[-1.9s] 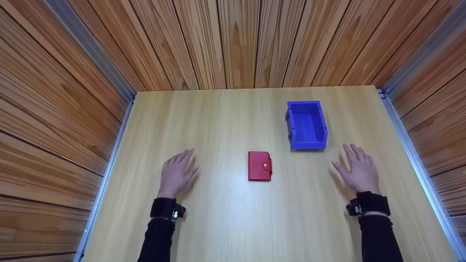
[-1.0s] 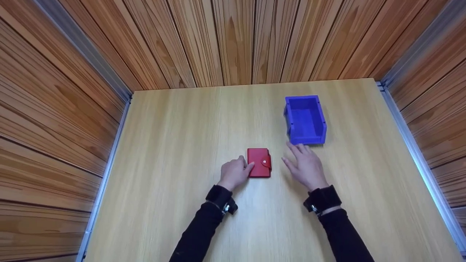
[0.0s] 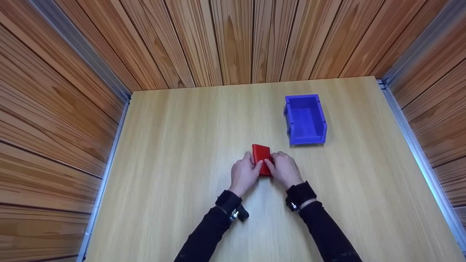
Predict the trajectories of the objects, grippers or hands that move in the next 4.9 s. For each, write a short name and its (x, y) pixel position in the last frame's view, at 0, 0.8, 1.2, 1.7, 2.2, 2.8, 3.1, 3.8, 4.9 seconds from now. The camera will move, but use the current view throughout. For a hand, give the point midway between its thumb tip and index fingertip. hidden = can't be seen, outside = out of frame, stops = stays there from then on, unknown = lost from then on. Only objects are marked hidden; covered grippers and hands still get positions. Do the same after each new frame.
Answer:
left hand: (261, 163) (267, 162) (268, 162) (265, 162) (263, 162) (262, 164) (258, 165) (257, 165) (271, 163)
right hand: (273, 161) (275, 161) (275, 161) (276, 161) (284, 160) (288, 161) stops

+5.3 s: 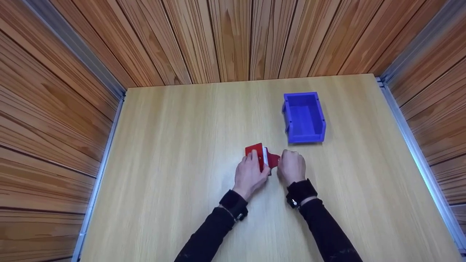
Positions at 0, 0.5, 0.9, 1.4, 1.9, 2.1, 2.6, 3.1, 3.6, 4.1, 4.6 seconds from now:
red card holder wallet: (259, 158) (257, 160) (251, 161) (249, 162) stops
left hand: (265, 161) (248, 161) (237, 164) (233, 161) (235, 164) (238, 165) (251, 160) (251, 157) (244, 158) (236, 163) (237, 163)
right hand: (287, 160) (287, 161) (287, 161) (287, 161) (284, 158) (275, 158) (266, 159) stops

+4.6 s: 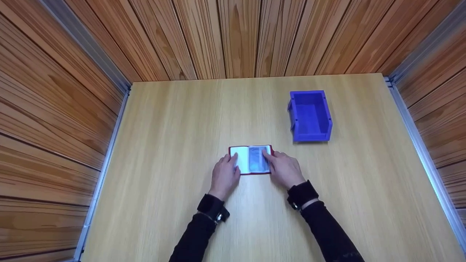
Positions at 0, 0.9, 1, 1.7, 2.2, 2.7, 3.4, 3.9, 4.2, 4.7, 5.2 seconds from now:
blue plastic card: (258, 159) (258, 159) (258, 159) (259, 159) (257, 157) (253, 156) (239, 159) stops
right hand: (269, 157) (265, 163) (265, 163) (266, 163) (269, 163) (265, 165) (254, 169) (261, 164) (263, 163) stops

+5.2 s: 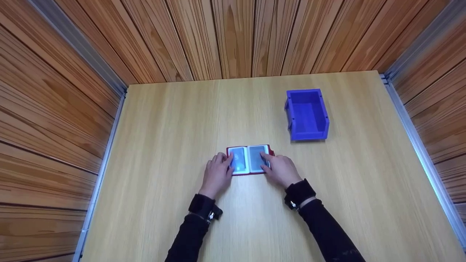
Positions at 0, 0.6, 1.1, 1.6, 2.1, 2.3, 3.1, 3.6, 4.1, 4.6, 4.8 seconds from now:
blue plastic card: (237, 159) (237, 159) (238, 159) (239, 159) (251, 158) (253, 158) (268, 137) (297, 117) (312, 113) (311, 117) (309, 118)
right hand: (264, 161) (249, 162) (248, 160) (250, 160) (261, 159) (263, 160) (281, 140) (310, 120) (323, 116) (322, 118) (320, 120)

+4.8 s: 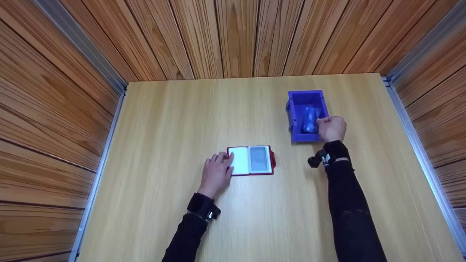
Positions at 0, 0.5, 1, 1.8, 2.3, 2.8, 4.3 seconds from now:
right hand: (321, 122) (318, 125) (319, 132) (317, 131) (317, 127) (291, 124) (260, 157)

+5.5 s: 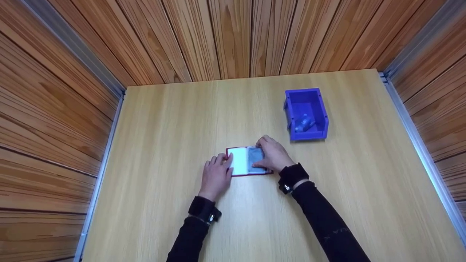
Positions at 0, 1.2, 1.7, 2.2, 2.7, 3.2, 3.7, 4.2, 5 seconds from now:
right hand: (258, 157) (257, 151) (251, 153) (246, 161) (246, 162) (248, 159) (257, 157) (257, 156) (249, 161)

